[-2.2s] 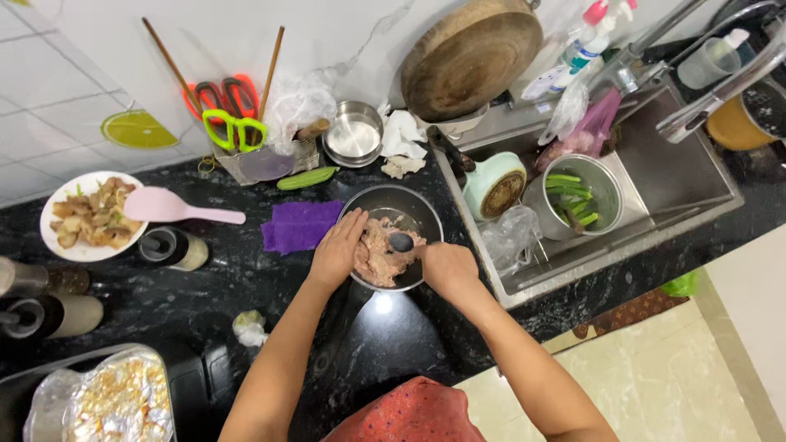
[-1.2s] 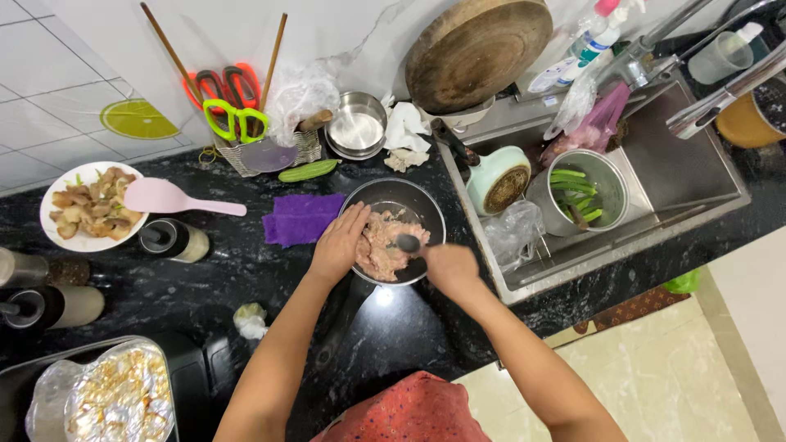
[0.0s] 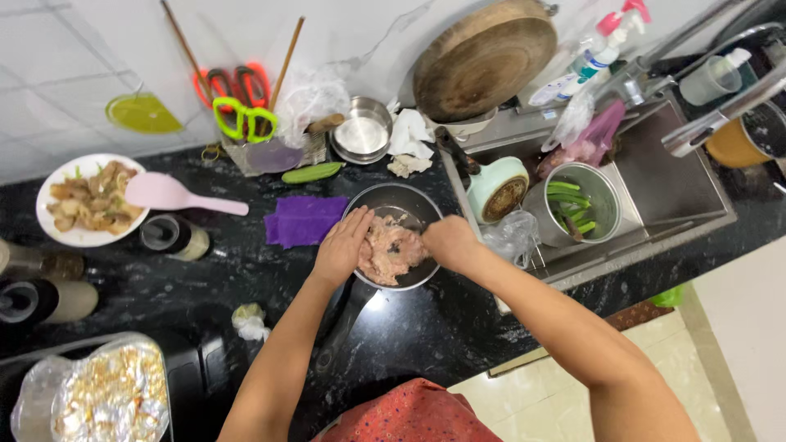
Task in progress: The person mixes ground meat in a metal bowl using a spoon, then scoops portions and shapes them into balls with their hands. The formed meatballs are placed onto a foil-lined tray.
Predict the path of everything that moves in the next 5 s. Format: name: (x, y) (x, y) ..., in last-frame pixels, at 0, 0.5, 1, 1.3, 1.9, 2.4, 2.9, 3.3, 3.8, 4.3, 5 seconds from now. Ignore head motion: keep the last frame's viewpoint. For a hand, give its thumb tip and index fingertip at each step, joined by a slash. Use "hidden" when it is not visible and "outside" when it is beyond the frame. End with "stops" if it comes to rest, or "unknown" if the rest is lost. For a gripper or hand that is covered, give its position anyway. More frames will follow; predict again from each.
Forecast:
metal spoon: (421, 235) (401, 239) (416, 239) (408, 266) (396, 259) (403, 253) (394, 239) (386, 235) (399, 252) (402, 245) (389, 245)
left hand: (355, 241)/(369, 212) (357, 241)/(369, 212) (356, 240)/(367, 214) (356, 241)/(367, 221) (362, 238)/(368, 220) (365, 269)/(360, 262) (373, 276)/(368, 278) (372, 280)/(368, 278) (363, 278)/(359, 272) (358, 279)/(358, 268) (356, 281)/(357, 273)
right hand: (436, 248)/(438, 250) (425, 241)/(411, 236) (433, 260)/(423, 252) (422, 278)/(408, 267) (413, 276)/(400, 270) (426, 274)/(415, 264) (423, 248)/(407, 245) (416, 245)/(397, 244) (422, 250)/(401, 248) (422, 250)/(407, 251) (416, 259)/(406, 258)

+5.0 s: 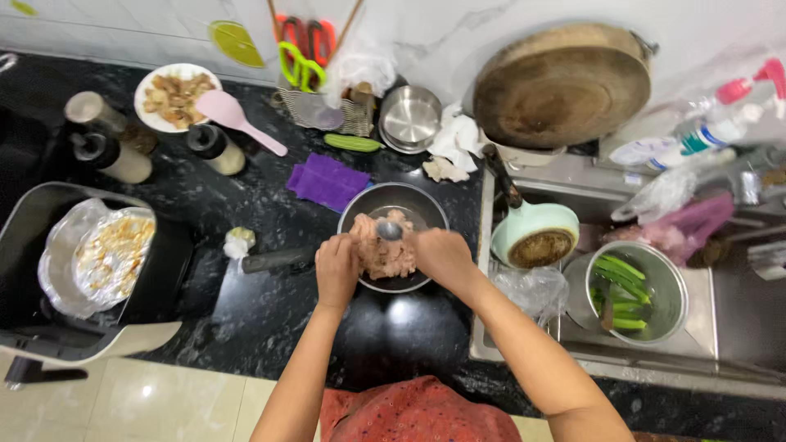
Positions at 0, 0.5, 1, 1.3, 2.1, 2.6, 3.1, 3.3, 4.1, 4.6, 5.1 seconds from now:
metal spoon: (397, 233) (397, 259) (402, 235) (399, 251) (386, 232) (378, 248) (393, 247) (429, 220) (405, 259) (410, 260) (404, 232)
pink ground meat: (383, 246) (383, 239) (384, 240) (384, 243) (382, 247) (382, 239) (382, 241) (386, 245) (384, 258) stops
left hand: (352, 251)/(354, 243) (353, 248)/(357, 239) (351, 249)/(356, 239) (349, 247)/(351, 237) (352, 245)/(349, 227) stops
right hand: (415, 258)/(408, 253) (416, 264)/(414, 264) (415, 260)/(412, 258) (409, 266)/(411, 266) (414, 252)/(402, 245) (395, 258)/(395, 258) (411, 260)/(411, 260) (446, 238)/(443, 235) (432, 274)/(418, 265) (432, 262)/(423, 254) (428, 248)/(427, 247)

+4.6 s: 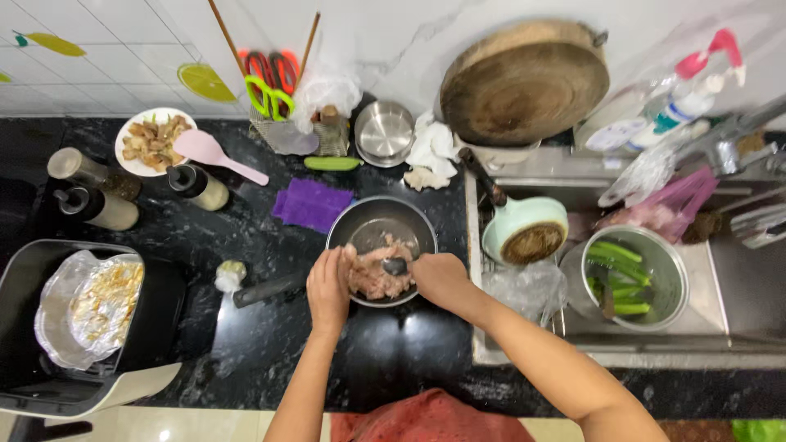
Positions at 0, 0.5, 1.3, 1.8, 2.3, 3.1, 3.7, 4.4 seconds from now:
metal spoon: (399, 266) (391, 240) (392, 247) (383, 250) (394, 241) (393, 255) (393, 265) (395, 287)
dark round pan with handle: (382, 250) (382, 250) (380, 247) (379, 248) (382, 242) (379, 246) (387, 252) (401, 247)
pink ground meat: (377, 271) (378, 271) (382, 270) (379, 273) (379, 265) (375, 264) (383, 259) (393, 258)
left hand: (345, 257)/(336, 243) (340, 261)/(335, 244) (337, 263)/(334, 240) (336, 264)/(333, 242) (338, 258)/(334, 236) (322, 254)/(323, 239) (329, 238)/(328, 220) (355, 241)/(343, 213)
right hand: (421, 265)/(412, 259) (417, 252)/(416, 251) (421, 250)/(407, 248) (415, 255)/(404, 259) (412, 248)/(413, 249) (413, 273)/(412, 274) (411, 267)/(403, 263) (411, 297)/(410, 299)

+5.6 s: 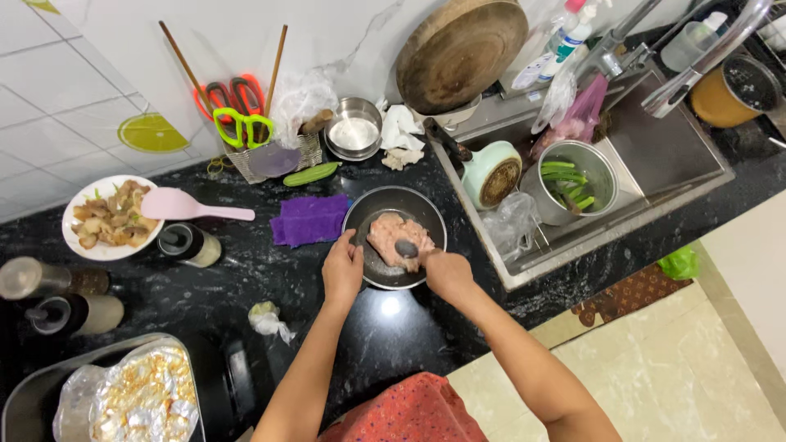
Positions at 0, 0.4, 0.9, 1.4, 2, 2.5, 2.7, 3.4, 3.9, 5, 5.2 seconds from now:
metal spoon: (411, 252) (393, 253) (418, 238) (426, 247) (409, 216) (398, 247) (411, 225) (406, 223) (407, 221) (407, 263) (410, 241)
pink ground meat: (398, 239) (395, 241) (397, 245) (394, 250) (392, 241) (395, 238) (392, 247) (391, 248) (390, 247) (398, 255) (394, 266)
right hand: (437, 265)/(431, 261) (410, 255)/(412, 258) (438, 252)/(433, 253) (442, 254)/(439, 257) (437, 235)/(421, 228) (424, 260)/(416, 255) (429, 253)/(421, 247) (414, 249)/(415, 244) (416, 234)/(412, 227) (428, 267)/(417, 269) (433, 245)/(423, 244)

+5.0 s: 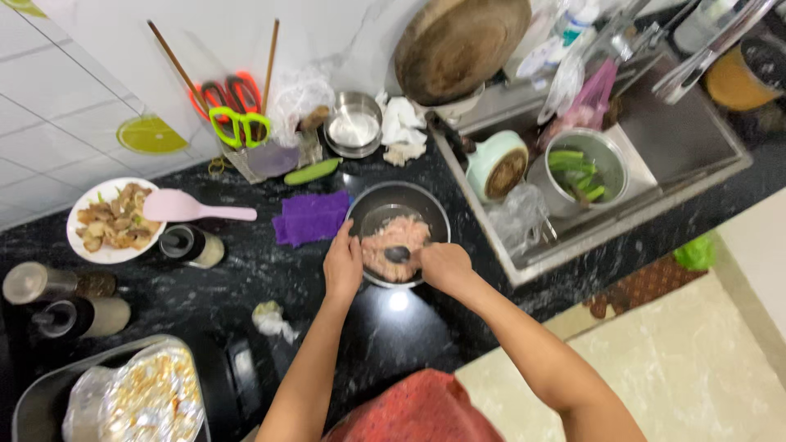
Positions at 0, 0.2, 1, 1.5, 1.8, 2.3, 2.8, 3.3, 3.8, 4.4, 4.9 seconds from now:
metal spoon: (404, 255) (406, 234) (404, 254) (410, 256) (398, 257) (404, 223) (404, 246) (386, 243) (401, 230) (402, 243) (402, 268)
pink ground meat: (394, 248) (390, 259) (393, 245) (390, 250) (389, 245) (386, 250) (385, 255) stops
right hand: (425, 260)/(414, 262) (430, 237)/(421, 236) (425, 249)/(410, 249) (435, 250)/(421, 252) (428, 261)/(414, 263) (406, 246)/(409, 241) (416, 257)/(411, 251) (414, 261)/(402, 254) (421, 237)/(411, 230) (432, 256)/(416, 246) (435, 260)/(419, 261)

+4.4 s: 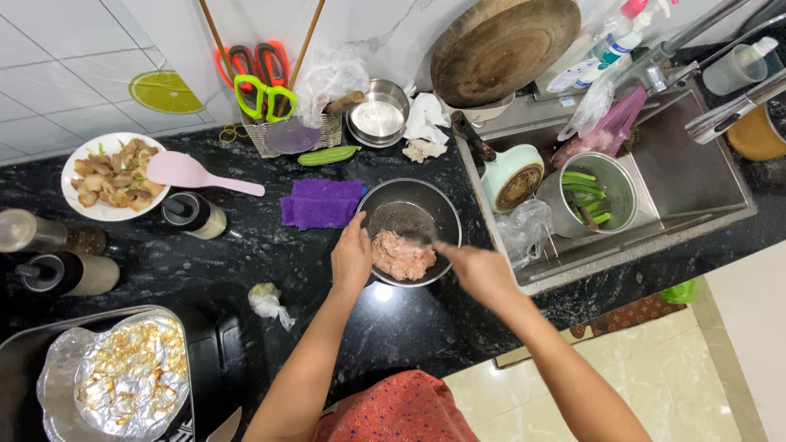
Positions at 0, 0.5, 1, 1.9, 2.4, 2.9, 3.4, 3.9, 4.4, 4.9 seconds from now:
metal spoon: (425, 242) (418, 267) (441, 233) (425, 200) (422, 228) (410, 242) (416, 240) (396, 252) (409, 239) (407, 265)
pink ground meat: (402, 255) (400, 252) (404, 251) (402, 218) (402, 225) (406, 227) stops
right hand: (454, 260)/(438, 247) (453, 263)/(437, 262) (458, 240)/(456, 244) (446, 221)/(435, 216) (441, 237)/(431, 235) (430, 260)/(416, 242) (434, 255)/(426, 245) (408, 262)/(402, 256) (423, 259)/(416, 250) (425, 287)/(420, 279)

